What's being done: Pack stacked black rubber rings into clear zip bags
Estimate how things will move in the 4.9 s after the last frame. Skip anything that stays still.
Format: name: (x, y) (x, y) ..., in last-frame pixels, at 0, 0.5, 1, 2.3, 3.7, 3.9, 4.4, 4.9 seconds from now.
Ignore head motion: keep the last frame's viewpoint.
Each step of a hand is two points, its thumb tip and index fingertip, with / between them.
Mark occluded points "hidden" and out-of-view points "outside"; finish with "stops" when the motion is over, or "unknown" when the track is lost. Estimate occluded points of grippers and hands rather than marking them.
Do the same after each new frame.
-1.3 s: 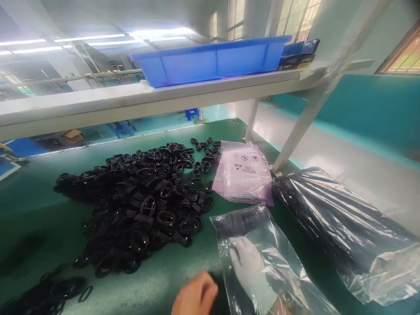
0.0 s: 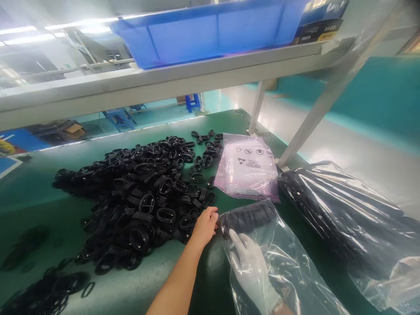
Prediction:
clear zip bag: (276, 267) (274, 264) (268, 258) (268, 259) (280, 285) stops
stack of black rubber rings: hidden hidden hidden hidden (191, 227) (187, 293) (181, 296) outside
left hand: (217, 215)/(220, 210) (226, 210)/(229, 207) (247, 208)/(247, 205) (224, 217)/(224, 212) (189, 241)/(194, 239) (179, 297)/(188, 298) (142, 307)/(153, 296) (145, 314)/(163, 302)

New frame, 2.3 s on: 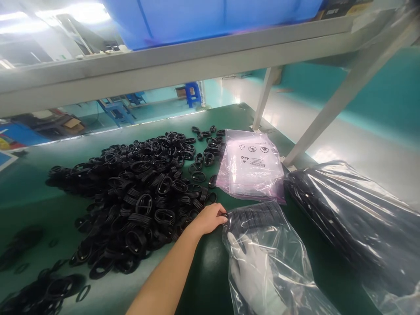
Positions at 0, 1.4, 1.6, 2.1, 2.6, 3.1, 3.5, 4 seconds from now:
clear zip bag: (272, 265) (286, 293) stops
stack of black rubber rings: hidden (191, 231) (186, 303) (180, 305) outside (185, 310) (170, 309) (179, 304)
small bundle of black rubber rings: hidden hidden hidden hidden hidden (162, 243) (151, 296) (155, 312)
left hand: (226, 220)/(226, 215) (189, 247)/(194, 244) (178, 308)/(187, 308) outside/(150, 307) outside (164, 263)/(175, 248) outside/(151, 304) outside/(163, 288)

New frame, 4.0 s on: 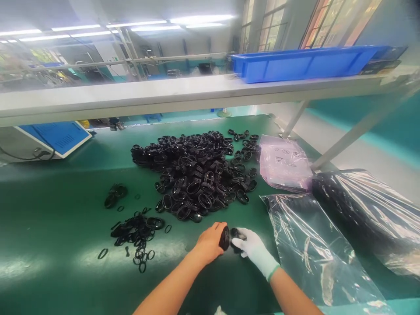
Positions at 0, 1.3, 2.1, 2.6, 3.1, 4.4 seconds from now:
stack of black rubber rings: (237, 240) (233, 239) (232, 241) (232, 240) (231, 242) (228, 239)
left hand: (220, 254)/(228, 227) (217, 223)/(220, 225) (228, 233)/(224, 241) (227, 232)/(223, 240) (216, 228)/(216, 231) (221, 233)/(220, 242)
right hand: (234, 240)/(234, 231) (232, 241)/(233, 234) (233, 241)/(233, 233) (233, 241)/(233, 233) (229, 244)/(233, 235) (224, 243)/(236, 233)

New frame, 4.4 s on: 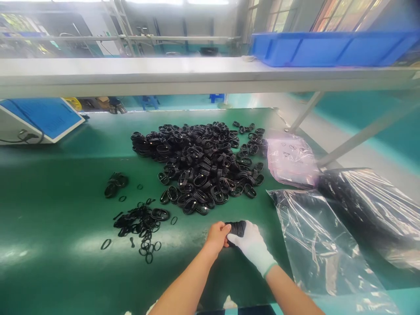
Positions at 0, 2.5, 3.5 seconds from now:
stack of black rubber rings: (237, 232) (232, 237) (299, 273)
left hand: (230, 226)/(228, 234) (227, 257)/(221, 230) (264, 254)/(258, 235)
right hand: (233, 236)/(243, 226) (228, 248)/(246, 221) (322, 290)/(307, 264)

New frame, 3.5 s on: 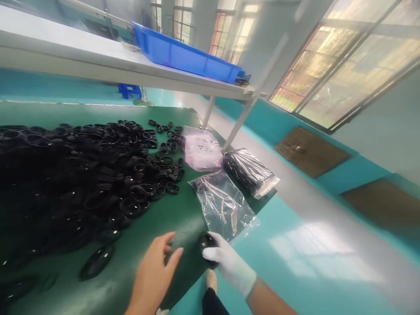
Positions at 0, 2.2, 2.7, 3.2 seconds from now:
clear zip bag: (222, 203) hidden (235, 197) (236, 198)
stack of black rubber rings: (208, 249) hidden (224, 179) (226, 181)

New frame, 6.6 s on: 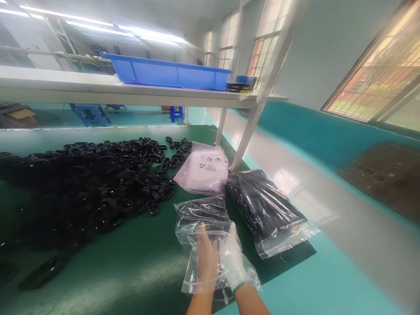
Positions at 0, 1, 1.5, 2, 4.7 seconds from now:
clear zip bag: (211, 243) (213, 242) (211, 243) (210, 242) (226, 264)
left hand: (214, 240)/(203, 223) (212, 234)/(207, 223) (216, 228)/(218, 223) (209, 233)/(207, 219) (163, 244)/(170, 240)
right hand: (224, 237)/(229, 223) (234, 232)/(232, 232) (216, 244)/(215, 225) (217, 253)/(217, 228) (217, 309)/(212, 278)

